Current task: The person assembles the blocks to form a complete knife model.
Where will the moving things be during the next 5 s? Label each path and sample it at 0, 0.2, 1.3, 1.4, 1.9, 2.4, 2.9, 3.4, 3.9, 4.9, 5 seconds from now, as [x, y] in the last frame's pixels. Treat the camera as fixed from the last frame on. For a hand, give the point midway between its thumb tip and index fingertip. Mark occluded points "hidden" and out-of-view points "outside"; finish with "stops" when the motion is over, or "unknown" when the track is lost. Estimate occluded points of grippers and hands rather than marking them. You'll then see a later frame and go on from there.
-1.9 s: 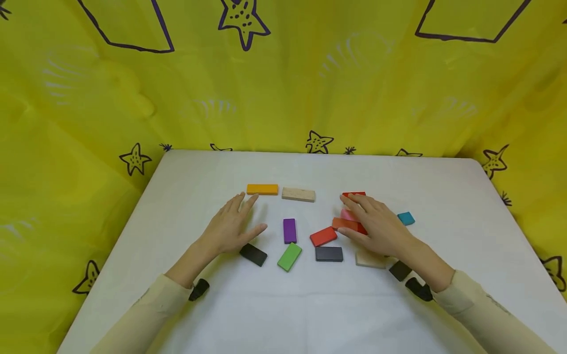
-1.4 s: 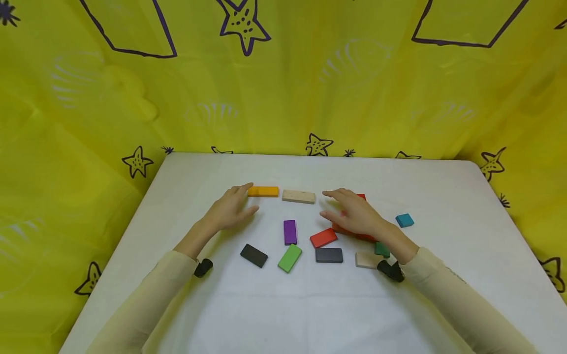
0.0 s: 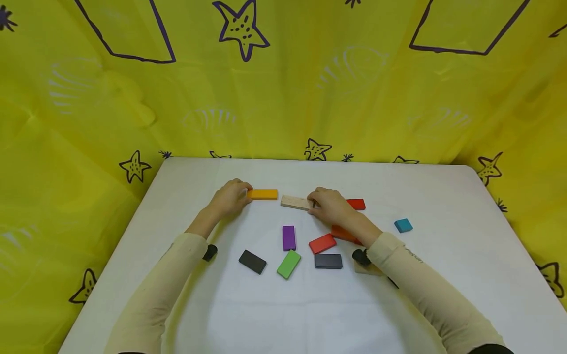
right hand: [313, 209] [314, 209] [309, 200] [309, 200] [308, 199] [308, 199] [316, 196] [335, 204] [354, 212] [364, 205] [363, 205]

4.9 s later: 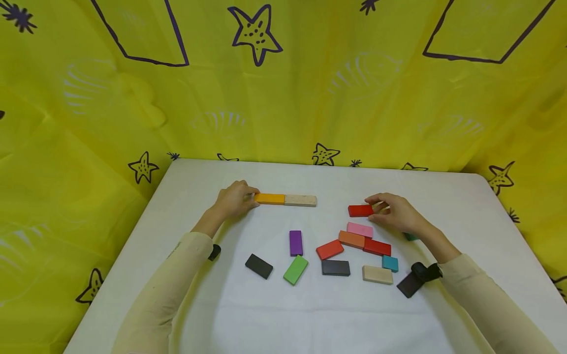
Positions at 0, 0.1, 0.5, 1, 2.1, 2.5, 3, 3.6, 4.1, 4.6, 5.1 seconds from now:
short red block: [361, 210] [361, 210] [361, 211] [359, 210] [339, 204] [334, 204] [330, 201] stops
right hand: [372, 211] [372, 211] [372, 213] [371, 214] [350, 207] [344, 205] [340, 204] [338, 204] [338, 204] [347, 202] [367, 204]

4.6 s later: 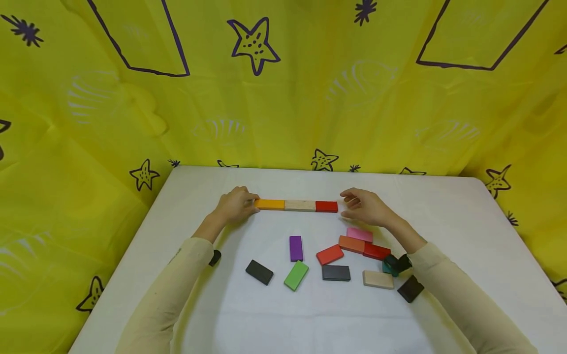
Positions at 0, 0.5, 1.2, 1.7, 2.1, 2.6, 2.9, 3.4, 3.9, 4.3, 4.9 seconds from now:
pink block: [360, 234] [360, 234] [360, 234] [359, 233] [359, 233] [359, 232] [359, 228] [356, 219] [353, 212] [350, 209] [349, 208]
right hand: [346, 206] [366, 209] [372, 233] [372, 235] [371, 235] [371, 235] [370, 231] [368, 222] [364, 215] [360, 212] [360, 209]

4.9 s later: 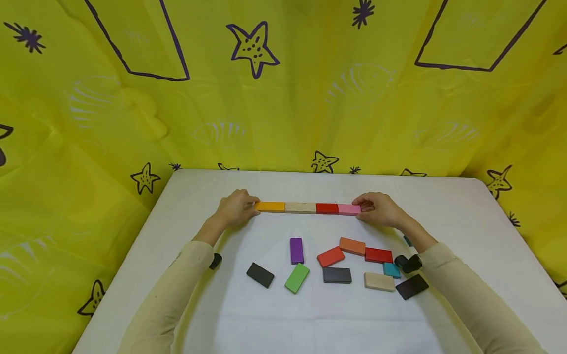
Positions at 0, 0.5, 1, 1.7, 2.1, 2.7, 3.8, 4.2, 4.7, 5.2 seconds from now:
orange block: [352, 246] [352, 246] [352, 246] [352, 246] [352, 246] [352, 245] [353, 246] [356, 241] [365, 232] [374, 221]
right hand: [360, 211] [359, 211] [363, 211] [369, 228] [364, 239] [362, 249] [362, 249] [366, 245] [374, 236] [384, 226]

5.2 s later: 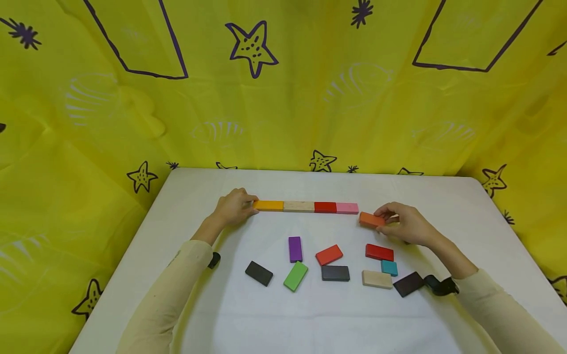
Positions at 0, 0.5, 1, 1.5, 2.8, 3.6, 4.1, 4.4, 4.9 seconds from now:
orange block: [372, 220] [373, 214] [373, 212] [370, 210] stops
right hand: [382, 225] [383, 217] [381, 214] [379, 211] [376, 210] [380, 215] [367, 225] [359, 232] [348, 241]

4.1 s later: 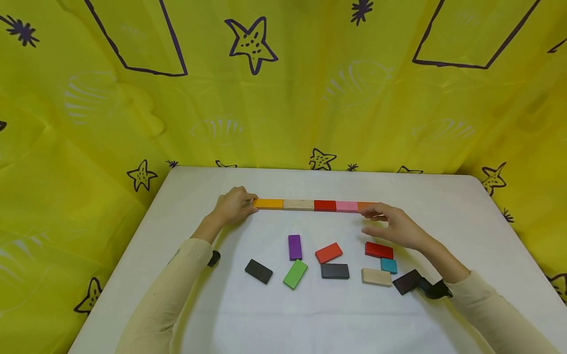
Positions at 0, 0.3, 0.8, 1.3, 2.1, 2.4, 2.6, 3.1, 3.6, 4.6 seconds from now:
coral red block: [329, 253] [329, 253] [329, 253] [329, 253] [328, 253] [328, 254] [327, 252] [322, 241] [320, 229] [316, 220]
right hand: [366, 223] [359, 230] [348, 239] [342, 248] [340, 253] [339, 254] [338, 252] [334, 242] [330, 231] [326, 222]

